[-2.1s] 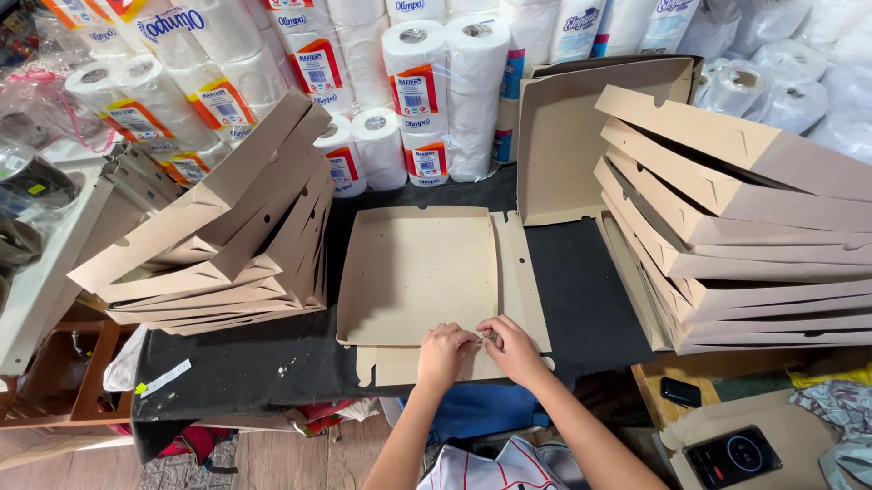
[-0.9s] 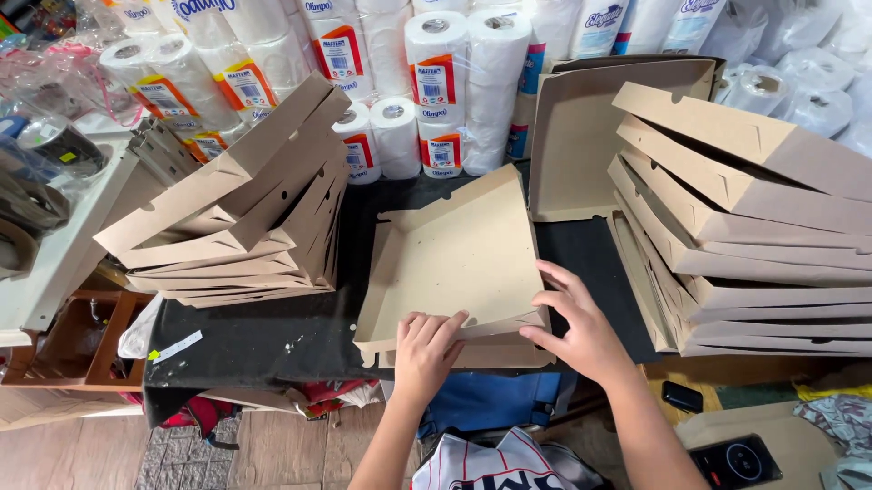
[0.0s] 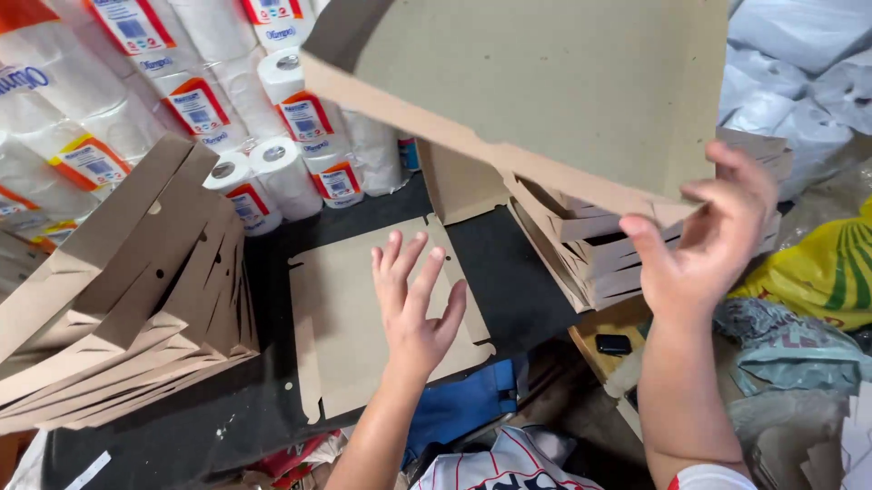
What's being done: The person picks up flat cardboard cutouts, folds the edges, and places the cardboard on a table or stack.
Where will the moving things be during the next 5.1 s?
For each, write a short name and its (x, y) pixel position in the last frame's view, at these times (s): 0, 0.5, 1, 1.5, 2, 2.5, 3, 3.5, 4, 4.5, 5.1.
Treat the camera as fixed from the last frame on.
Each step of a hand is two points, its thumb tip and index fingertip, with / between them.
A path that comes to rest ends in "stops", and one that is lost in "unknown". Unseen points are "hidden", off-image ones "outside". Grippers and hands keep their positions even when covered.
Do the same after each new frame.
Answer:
folded brown cardboard tray: (531, 88) (583, 93) (582, 95) (601, 100) stops
brown cardboard cutout with round hole: (368, 316) (368, 316) (368, 316) (368, 316) (386, 307) (365, 293) (275, 277) (356, 283) (389, 289) (377, 301) (377, 296)
left hand: (456, 276)/(442, 254) (543, 242)/(530, 196) (533, 256)/(524, 216) (466, 335)/(458, 293) (435, 374)/(442, 345) (371, 348)/(383, 331) (277, 375)/(283, 372) (315, 380)/(312, 392) (344, 387)/(338, 395) (458, 392)/(450, 363) (454, 348)/(452, 351)
right hand: (629, 224)/(691, 195) (636, 115)/(679, 93) (619, 119)/(653, 85) (571, 190)/(594, 171) (469, 273)/(466, 255) (488, 269)/(484, 257) (458, 309)/(454, 284) (459, 314)/(453, 301) (483, 290)/(480, 273) (467, 293)/(463, 274) (482, 342)/(470, 332)

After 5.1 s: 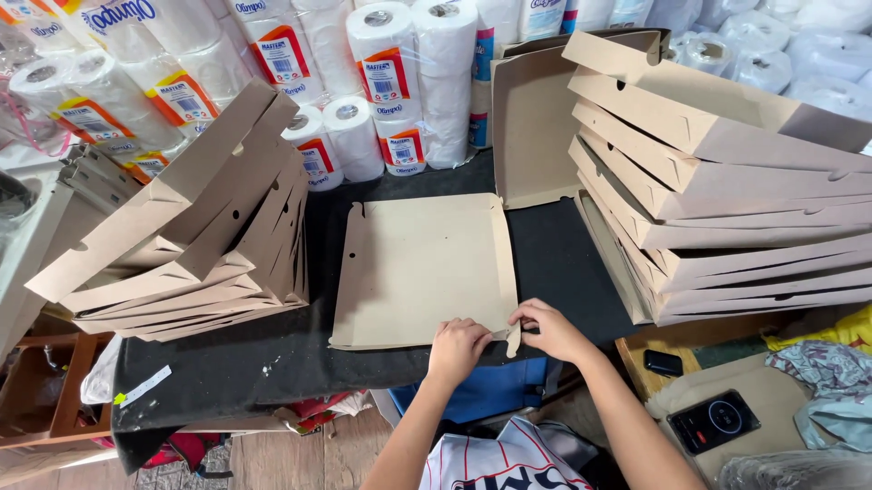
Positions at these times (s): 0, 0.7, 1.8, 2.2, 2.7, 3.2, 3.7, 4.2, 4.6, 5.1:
brown cardboard cutout with round hole: (425, 272) (421, 271) (422, 275) (416, 287) (424, 278) (416, 277) stops
left hand: (490, 336)/(487, 339) (488, 339)/(488, 338) (447, 352)/(447, 348) (456, 358)/(457, 355) (425, 376)/(422, 365) (471, 358)/(470, 352) (464, 385)/(476, 360) (475, 360)/(478, 357) (475, 357)/(479, 354) (456, 362)/(460, 355)
right hand: (520, 336)/(509, 323) (496, 338)/(503, 334) (498, 334)/(499, 334) (503, 341)/(504, 338) (527, 297)/(521, 292) (487, 336)/(479, 307) (498, 369)/(502, 357) (495, 364)/(499, 366) (496, 363)/(499, 367) (477, 358)/(491, 361)

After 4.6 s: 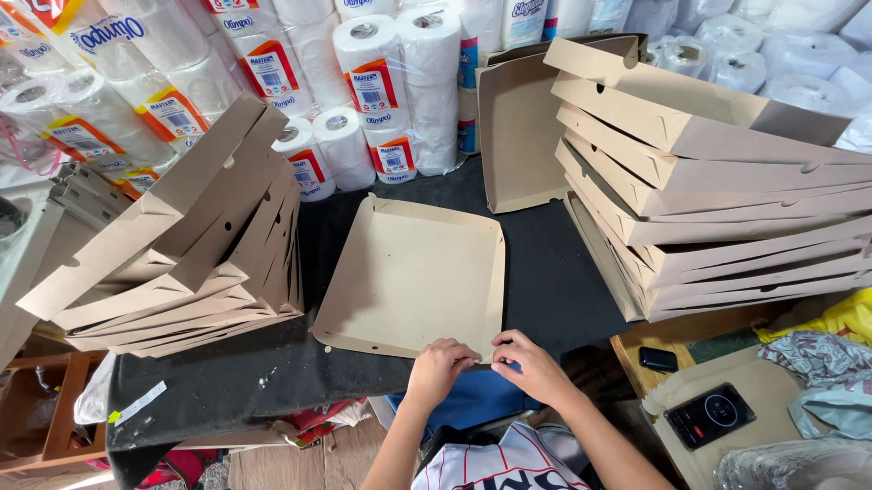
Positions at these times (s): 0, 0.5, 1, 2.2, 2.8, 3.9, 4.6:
brown cardboard cutout with round hole: (413, 279) (412, 279) (415, 281) (415, 281) (415, 281) (425, 282) (433, 276)
left hand: (472, 361)/(476, 358) (453, 367)/(457, 359) (471, 353)/(471, 355) (479, 348)/(477, 350) (474, 351)/(473, 348) (458, 343)/(454, 356) (462, 377)/(472, 358)
right hand: (493, 366)/(496, 369) (474, 361)/(487, 363) (479, 352)/(480, 345) (484, 346)/(487, 342) (489, 341)/(487, 336) (470, 360)/(456, 342) (507, 314)/(501, 311)

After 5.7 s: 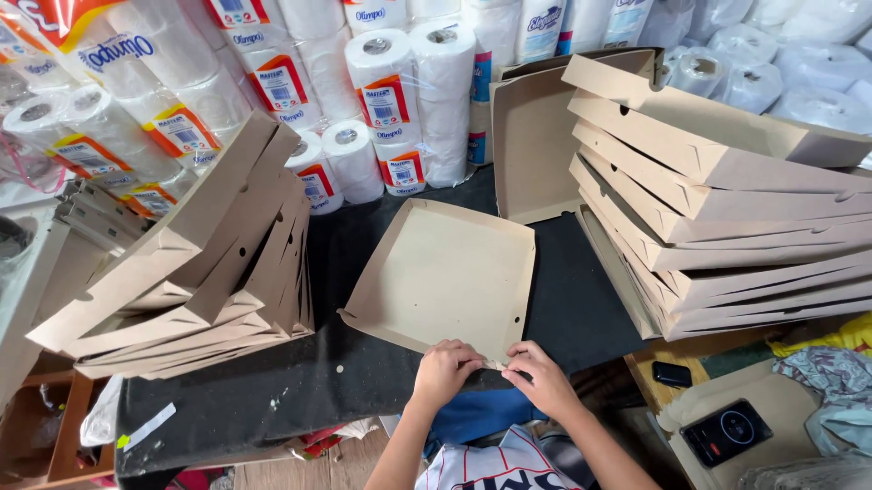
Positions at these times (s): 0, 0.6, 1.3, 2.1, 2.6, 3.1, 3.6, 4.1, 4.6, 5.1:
brown cardboard cutout with round hole: (443, 282) (442, 277) (436, 276) (439, 279) (419, 292) (420, 290) (420, 292) (414, 279) (412, 275) (410, 273)
left hand: (480, 361)/(483, 362) (481, 361)/(483, 361) (475, 359)/(481, 358) (437, 357)/(441, 347) (427, 365)/(426, 366) (466, 340)/(466, 340) (453, 398)/(461, 365) (455, 359)/(460, 360) (453, 355)/(459, 356) (446, 354)/(451, 352)
right hand: (504, 373)/(511, 380) (499, 370)/(507, 376) (480, 360)/(481, 359) (492, 353)/(494, 358) (493, 336)/(493, 331) (480, 354)/(468, 335) (496, 337)/(493, 334) (483, 336)/(476, 332) (465, 364)/(470, 367) (454, 355)/(461, 356)

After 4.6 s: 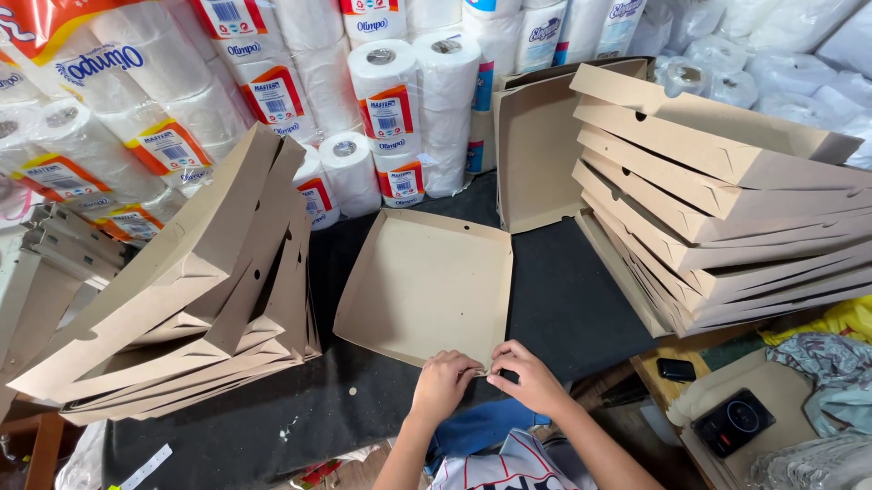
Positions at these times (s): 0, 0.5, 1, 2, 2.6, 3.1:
brown cardboard cutout with round hole: (428, 289) (425, 286) (425, 287) (438, 302) (447, 301) (449, 306)
left hand: (475, 369)/(480, 369) (467, 368)/(472, 366) (469, 365)/(470, 367) (456, 379)/(461, 372) (462, 387)/(464, 380) (476, 432)/(466, 396)
right hand: (488, 377)/(494, 379) (477, 369)/(484, 369) (472, 368)/(473, 367) (513, 365)/(518, 369) (529, 350)/(527, 316) (526, 366)/(522, 322)

